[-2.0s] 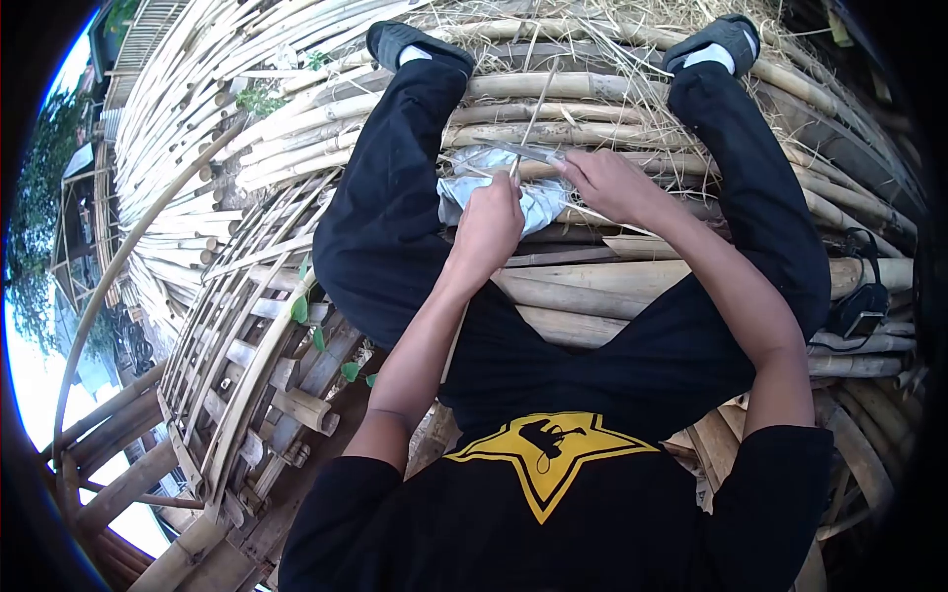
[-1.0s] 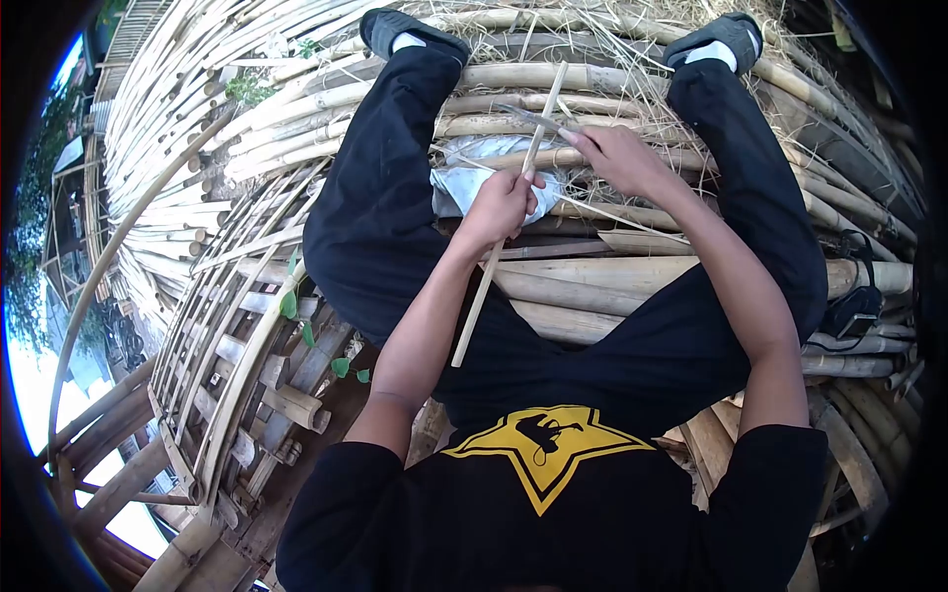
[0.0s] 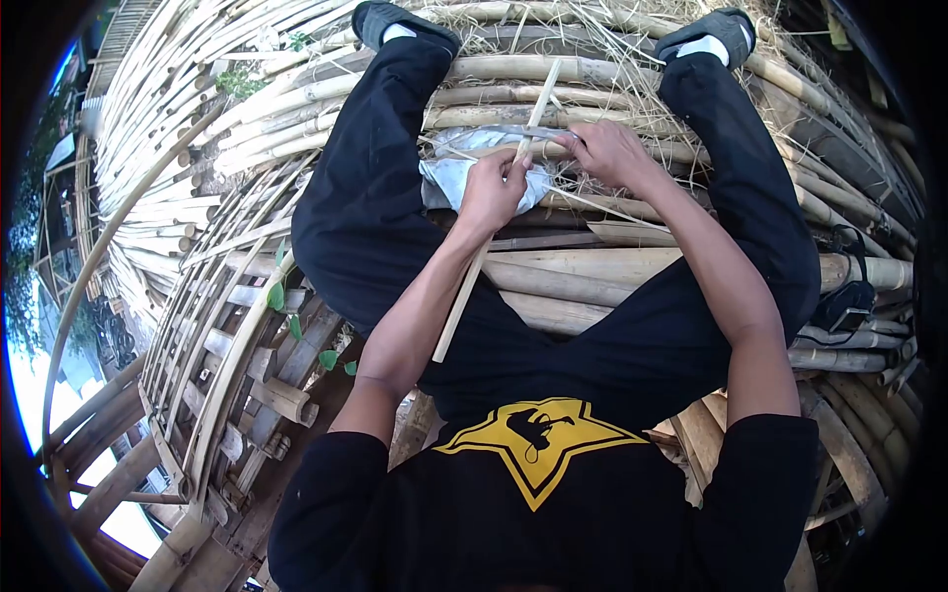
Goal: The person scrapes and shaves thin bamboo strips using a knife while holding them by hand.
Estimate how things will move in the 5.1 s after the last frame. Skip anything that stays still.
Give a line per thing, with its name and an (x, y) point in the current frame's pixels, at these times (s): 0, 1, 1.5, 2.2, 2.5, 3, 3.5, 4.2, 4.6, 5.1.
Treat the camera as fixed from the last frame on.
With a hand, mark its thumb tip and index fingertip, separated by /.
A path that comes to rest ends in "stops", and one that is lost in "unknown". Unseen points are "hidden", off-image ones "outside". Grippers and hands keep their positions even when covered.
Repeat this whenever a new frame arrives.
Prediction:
black-handled knife: (560, 136) (559, 134) (617, 96) (563, 144) (643, 76) (560, 138) (560, 141) (619, 83) (556, 135) (570, 119)
left hand: (526, 162)/(524, 170) (514, 148)/(536, 144) (510, 165)/(521, 179) (524, 157)/(528, 165) (513, 162)/(521, 174) (539, 153)/(543, 160) (529, 148)/(537, 157) (511, 144)/(524, 148) (526, 149)/(536, 147) (522, 140)/(533, 135)
right hand: (563, 133)/(587, 145) (570, 140)/(582, 140) (622, 101)/(631, 111) (571, 147)/(581, 151) (644, 79)/(650, 97) (571, 141)/(590, 152) (570, 146)/(590, 156) (617, 86)/(627, 109) (566, 140)/(586, 151) (574, 122)/(589, 128)

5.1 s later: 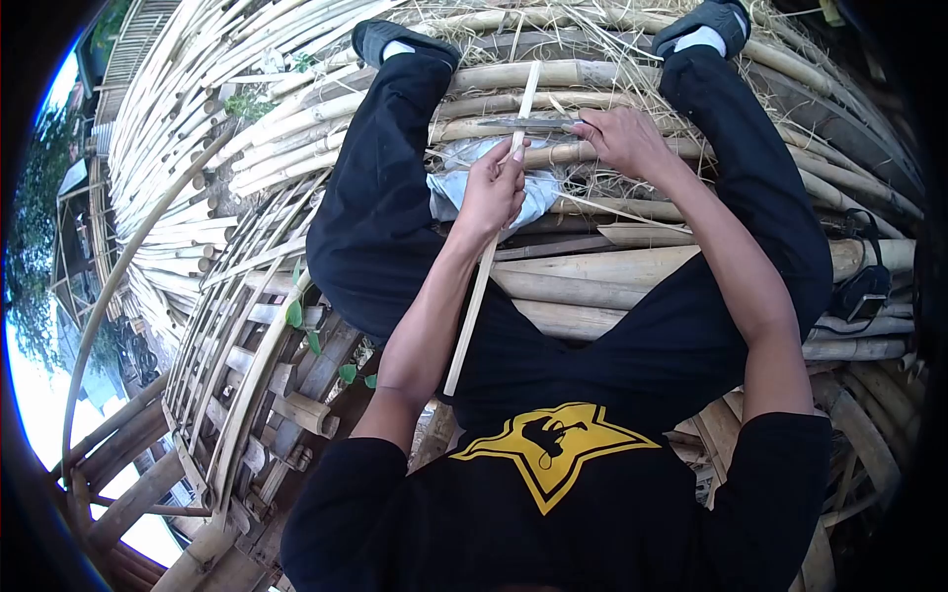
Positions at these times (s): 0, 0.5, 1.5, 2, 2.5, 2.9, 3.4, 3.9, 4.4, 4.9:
thin flat bamboo strip: (495, 231) (494, 226) (492, 240) (472, 257) (492, 223) (490, 226) (491, 227) (488, 238) (493, 226) (493, 242)
black-handled knife: (570, 124) (590, 92) (565, 127) (640, 76) (551, 127) (548, 141) (541, 152) (605, 94) (548, 117) (609, 93)
left hand: (523, 150)/(534, 143) (515, 148)/(531, 156) (509, 151)/(518, 164) (484, 181)/(494, 191) (503, 143)/(519, 154) (508, 148)/(522, 161) (512, 151)/(520, 165) (503, 160)/(515, 176) (503, 146)/(517, 160) (517, 163)/(525, 182)
right hand: (574, 126)/(591, 131) (593, 96)/(610, 113) (571, 128)/(587, 133) (644, 73)/(652, 85) (555, 134)/(576, 149) (557, 147)/(579, 156) (554, 154)/(575, 164) (609, 95)/(624, 110) (560, 122)/(583, 137) (613, 94)/(628, 112)

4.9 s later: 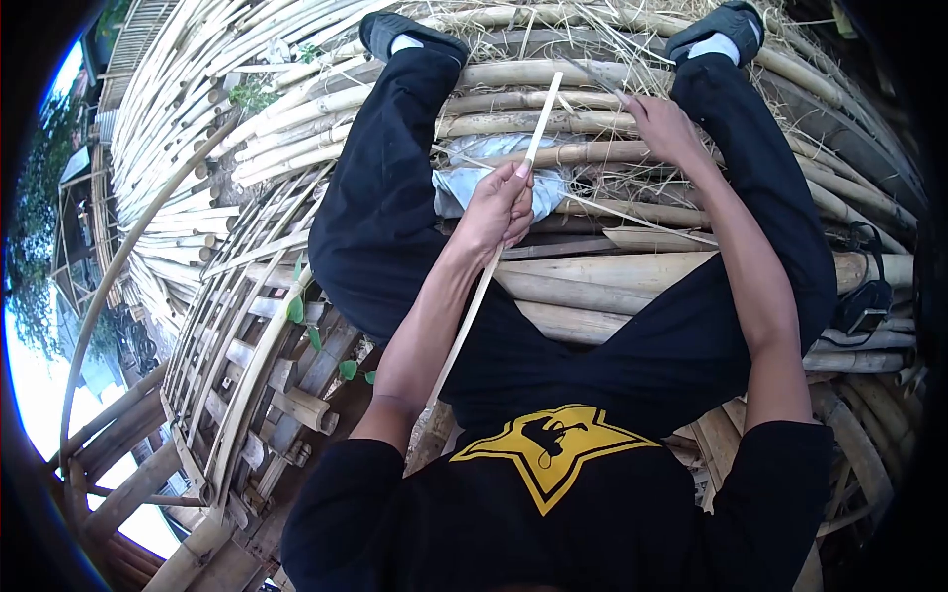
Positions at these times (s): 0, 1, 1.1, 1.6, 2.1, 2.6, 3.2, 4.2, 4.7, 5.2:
thin flat bamboo strip: (499, 244) (496, 241) (496, 243) (507, 235) (500, 235) (503, 233) (573, 170) (538, 111) (535, 117) (546, 120)
black-handled knife: (621, 96) (579, 139) (577, 133) (581, 108) (567, 156) (599, 107) (670, 60) (561, 142) (564, 151) (625, 90)
left hand: (525, 165)/(533, 185) (527, 158)/(535, 174) (527, 158)/(535, 173) (542, 164)/(553, 169) (534, 165)/(547, 169) (538, 159)/(554, 165) (567, 178)/(585, 198) (531, 152)/(540, 169) (528, 159)/(533, 174) (531, 166)/(535, 184)
right hand: (625, 97)/(639, 116) (581, 143)/(603, 155) (584, 133)/(603, 146) (588, 114)/(610, 134) (577, 160)/(595, 163) (583, 109)/(597, 138) (637, 59)/(644, 81) (570, 148)/(591, 155) (572, 157)/(590, 160) (628, 91)/(648, 106)

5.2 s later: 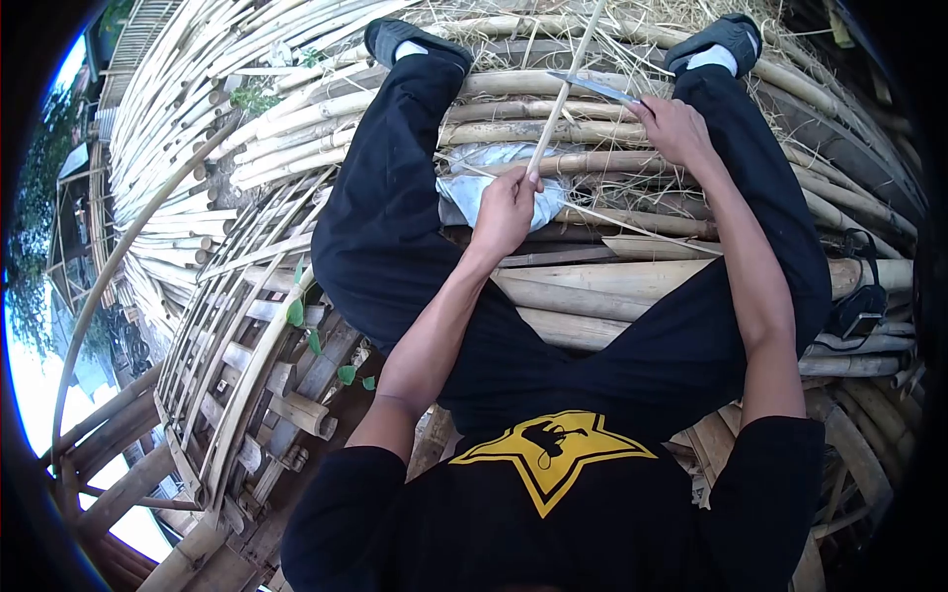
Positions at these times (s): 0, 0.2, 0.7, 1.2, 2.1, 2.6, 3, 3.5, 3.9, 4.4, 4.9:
thin flat bamboo strip: (550, 129) (539, 113) (539, 121) (540, 120) (553, 142) (557, 129) (547, 122) (557, 132) (509, 112) (515, 93) (505, 94)
black-handled knife: (627, 101) (599, 101) (567, 160) (603, 110) (603, 130) (609, 106) (560, 145) (609, 111) (584, 130) (582, 135) (563, 108)
left hand: (534, 174)/(537, 192) (531, 164)/(534, 183) (529, 164)/(531, 183) (531, 172)/(536, 190) (535, 182)/(537, 191) (538, 178)/(539, 189) (530, 169)/(530, 184) (535, 181)/(536, 188) (401, 176)/(473, 118) (497, 83)/(497, 79) (475, 82)/(482, 83)
right hand: (630, 102)/(648, 116) (609, 102)/(626, 123) (573, 167)/(589, 174) (611, 112)/(627, 131) (604, 132)/(620, 143) (611, 109)/(626, 124) (568, 152)/(588, 168) (611, 115)/(626, 136) (578, 139)/(595, 155) (581, 147)/(594, 152) (561, 127)/(576, 130)

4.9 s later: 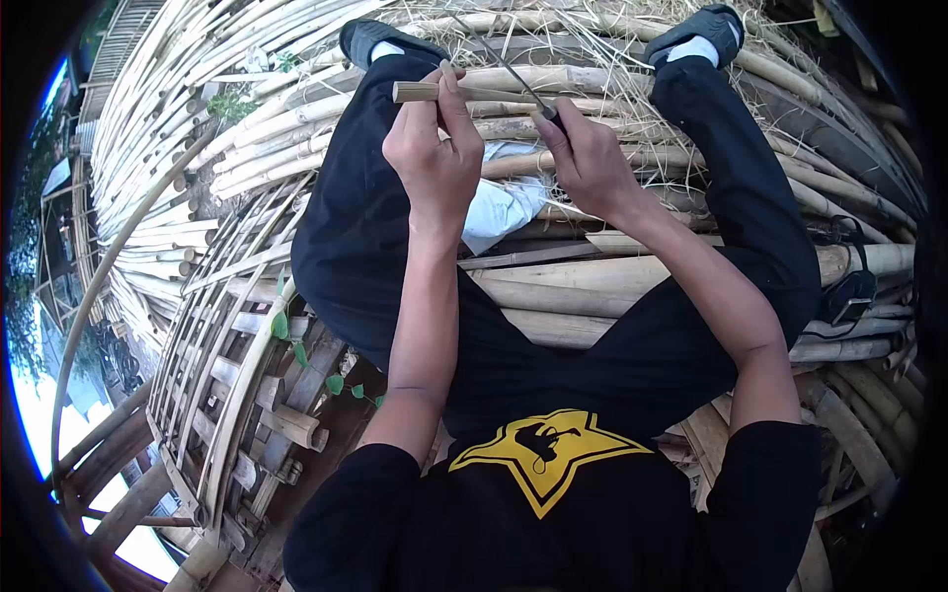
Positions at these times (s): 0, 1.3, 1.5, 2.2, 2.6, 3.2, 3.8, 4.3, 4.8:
thin flat bamboo strip: (481, 95) (471, 91) (478, 88) (478, 89) (479, 88) (483, 92) (434, 114) (430, 124) (436, 114)
black-handled knife: (542, 107) (585, 169) (634, 132) (559, 106) (565, 88) (559, 129) (557, 96) (530, 138) (576, 80)
left hand: (450, 84)/(458, 84) (438, 84)/(446, 86) (438, 73)/(441, 68) (447, 82)/(441, 90) (446, 77)/(443, 88) (465, 83)/(462, 87) (364, 95)/(376, 108) (326, 102)/(340, 98) (376, 98)/(376, 92)
right hand: (540, 126)/(556, 129) (610, 182)/(618, 193) (650, 158)/(661, 175) (561, 124)/(570, 133) (558, 113)/(570, 120) (551, 134)/(569, 141) (541, 127)/(568, 124) (544, 163)/(542, 141) (573, 97)/(581, 102)

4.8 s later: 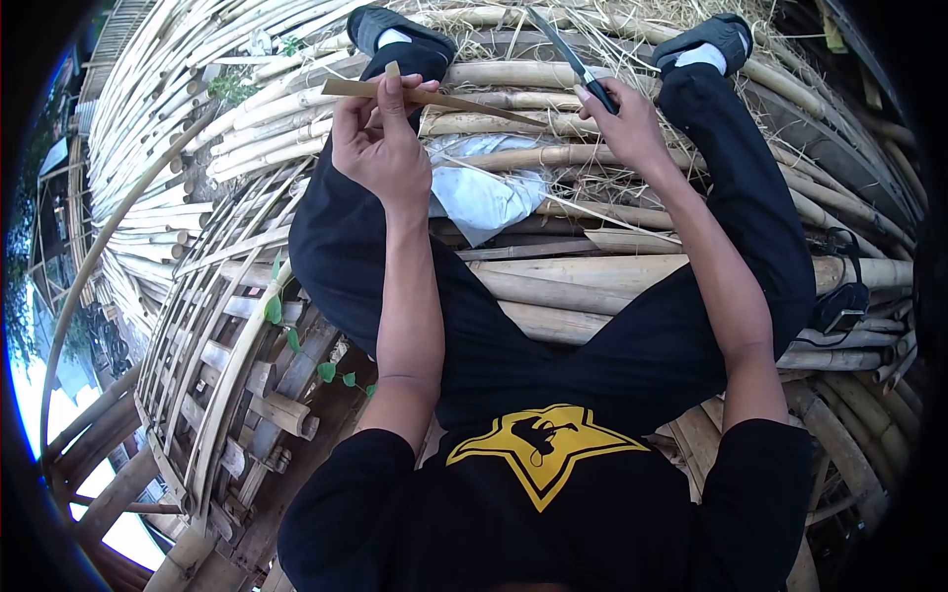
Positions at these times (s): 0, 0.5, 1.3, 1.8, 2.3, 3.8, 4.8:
thin flat bamboo strip: (447, 101) (471, 99) (478, 98) (479, 98) (480, 96) (456, 108) (584, 112)
black-handled knife: (585, 77) (569, 80) (555, 133) (572, 105) (567, 107) (629, 89) (678, 25)
left hand: (388, 80)/(388, 75) (441, 79)/(436, 77) (459, 74)/(457, 76) (456, 71)/(455, 78) (457, 68)/(456, 75) (310, 110)/(323, 90) (597, 109)/(606, 117)
right hand: (582, 94)/(589, 99) (568, 94)/(573, 103) (557, 142)/(566, 150) (564, 126)/(571, 136) (560, 129)/(563, 139) (604, 83)/(594, 97) (661, 31)/(656, 54)

